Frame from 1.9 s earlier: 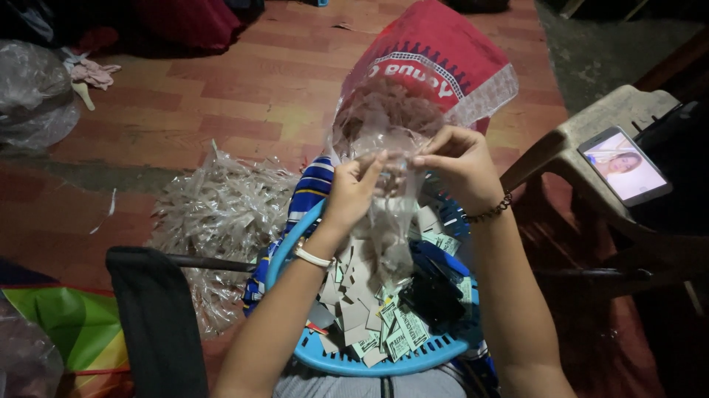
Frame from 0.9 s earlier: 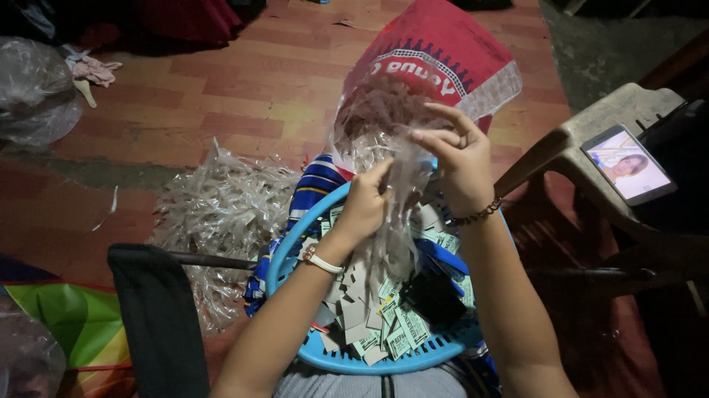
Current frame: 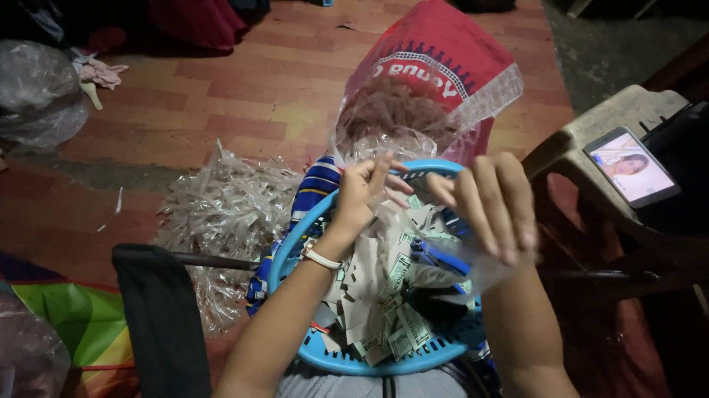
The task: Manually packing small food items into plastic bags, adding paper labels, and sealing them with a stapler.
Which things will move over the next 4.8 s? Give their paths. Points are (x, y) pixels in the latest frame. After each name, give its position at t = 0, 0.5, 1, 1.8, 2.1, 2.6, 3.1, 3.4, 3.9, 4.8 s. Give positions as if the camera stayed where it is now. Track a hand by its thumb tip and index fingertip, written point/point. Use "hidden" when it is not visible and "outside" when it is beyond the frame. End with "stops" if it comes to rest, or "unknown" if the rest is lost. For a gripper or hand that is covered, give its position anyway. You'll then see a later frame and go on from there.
bunch of clear plastic food packets: (382, 227) (385, 234) (391, 224) (378, 214) (370, 214) (376, 214) (379, 216) (381, 222) (382, 228) (384, 234)
left hand: (388, 153)/(407, 171) (387, 151)/(404, 165) (387, 162)/(394, 204) (385, 151)/(385, 144) (383, 148)/(386, 145) (380, 153)/(379, 148) (386, 161)/(389, 152) (392, 172)/(396, 161) (395, 183)/(405, 171) (392, 195)/(405, 185)
right hand: (531, 246)/(542, 260) (399, 213)/(411, 204) (398, 165)/(406, 161) (429, 224)/(415, 216) (423, 254)/(411, 249) (479, 273)/(476, 258) (375, 173)/(404, 152) (384, 181)/(401, 168) (394, 188)/(407, 180) (393, 201)/(422, 187)

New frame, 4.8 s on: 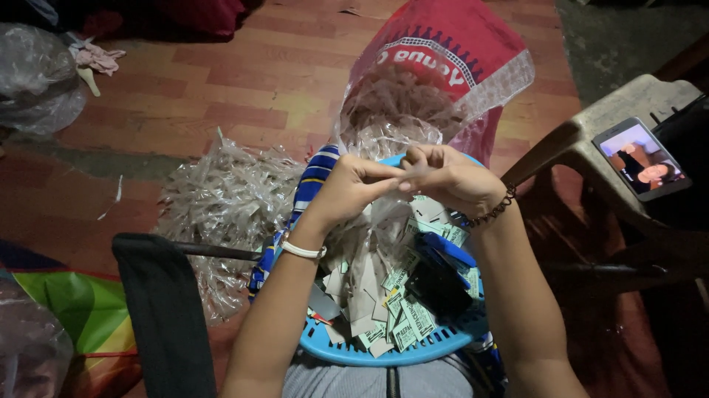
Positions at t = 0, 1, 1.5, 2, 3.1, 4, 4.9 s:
bunch of clear plastic food packets: (388, 223) (386, 227) (386, 225) (380, 209) (374, 205) (384, 212) (379, 221)
green printed paper label: hidden hidden hidden hidden (411, 167) (404, 153) (425, 158)
left hand: (396, 184)/(410, 174) (412, 197)/(419, 178) (410, 185)/(420, 174) (397, 150)/(401, 148) (378, 146)/(384, 140) (395, 159)/(398, 151) (405, 177)/(409, 166)
right hand: (398, 190)/(427, 176) (409, 188)/(447, 175) (404, 184)/(441, 175) (420, 191)/(405, 178) (422, 166)/(420, 155) (403, 163)/(418, 154) (413, 166)/(428, 129)

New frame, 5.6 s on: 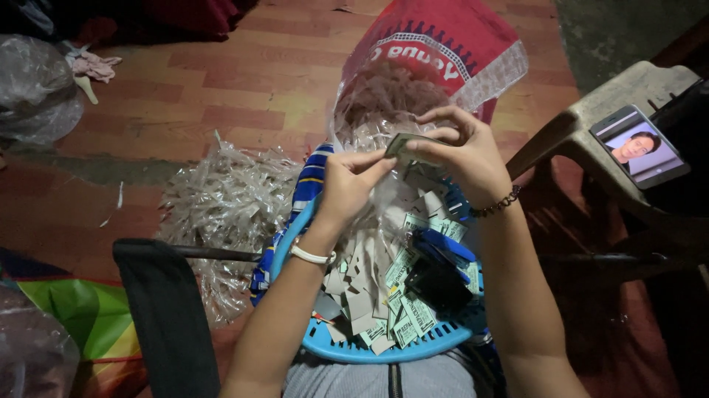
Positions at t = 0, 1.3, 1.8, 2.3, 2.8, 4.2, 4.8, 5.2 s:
bunch of clear plastic food packets: (377, 216) (363, 218) (389, 233) (393, 246) (395, 248) (364, 228) (362, 238) (362, 253)
green printed paper label: (412, 148) (410, 135) (418, 155) (419, 166) (422, 172) (405, 133) (430, 167) (438, 190)
blue stapler: (444, 245) (496, 163) (457, 142) (455, 152) (452, 156) (451, 245) stops
black hole punch: (438, 285) (438, 285) (438, 285) (438, 285) (438, 285) (439, 282) (467, 246) (480, 204)
left hand: (400, 160)/(394, 146) (393, 151)/(390, 139) (401, 171)/(411, 159) (410, 174)/(414, 164) (417, 178)/(414, 172) (378, 142)/(390, 145) (405, 170)/(410, 159) (417, 190)/(428, 188)
right hand: (406, 150)/(421, 119) (483, 146)/(497, 144) (474, 116)/(470, 136) (502, 113)/(456, 132) (507, 112)/(459, 137) (429, 269)/(440, 250) (458, 275)/(471, 211) (465, 223)/(495, 182)

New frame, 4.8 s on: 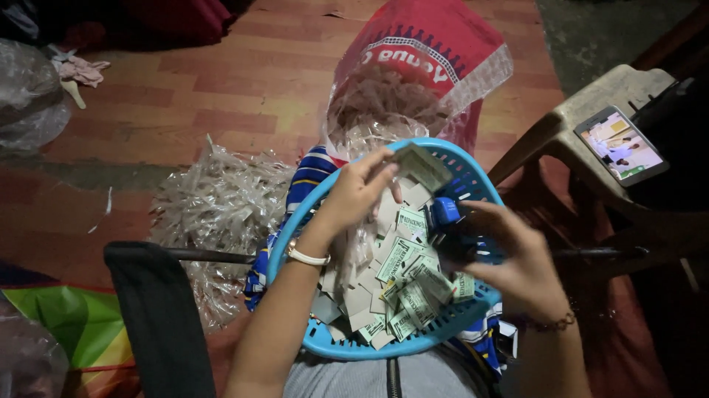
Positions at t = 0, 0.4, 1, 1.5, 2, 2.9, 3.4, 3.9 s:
bunch of clear plastic food packets: (357, 238) (357, 252) (353, 255) (353, 256) (354, 256) (354, 234) (368, 217) (369, 197)
green printed paper label: (422, 166) (430, 188) (430, 185) (434, 192) (432, 191) (398, 150) (411, 166) (412, 182)
black hole punch: (460, 243) (471, 202) (457, 207) (460, 210) (458, 211) (412, 268) (422, 286) (422, 286)
blue plastic basket: (388, 250) (388, 250) (388, 250) (388, 250) (388, 250) (388, 250) (393, 213) (382, 197)
red printed sack of packets: (417, 73) (417, 73) (417, 73) (417, 73) (417, 73) (417, 73) (417, 61) (424, 85)
left hand: (398, 170)/(403, 159) (410, 189)/(421, 187) (413, 191)/(423, 184) (414, 194)/(424, 187) (415, 193)/(427, 188) (381, 160)/(378, 145) (380, 157)/(373, 141) (390, 170)/(376, 139)
right hand: (451, 272)/(463, 209) (457, 221)/(486, 180) (439, 227)/(466, 185) (441, 229)/(469, 192) (443, 228)/(469, 195) (416, 282)/(414, 240) (440, 87)/(440, 80) (363, 123)/(361, 112)

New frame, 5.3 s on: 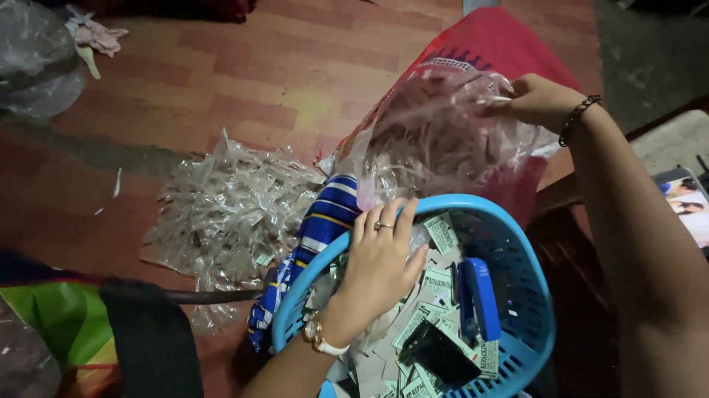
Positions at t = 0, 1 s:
blue plastic basket: (413, 310) (405, 353)
red printed sack of packets: (465, 111) (458, 126)
handful of clear plastic food packets: (471, 127) (546, 144)
left hand: (427, 245)/(415, 202) (400, 217)/(415, 201)
right hand: (471, 114)/(514, 116) (598, 111)/(562, 101)

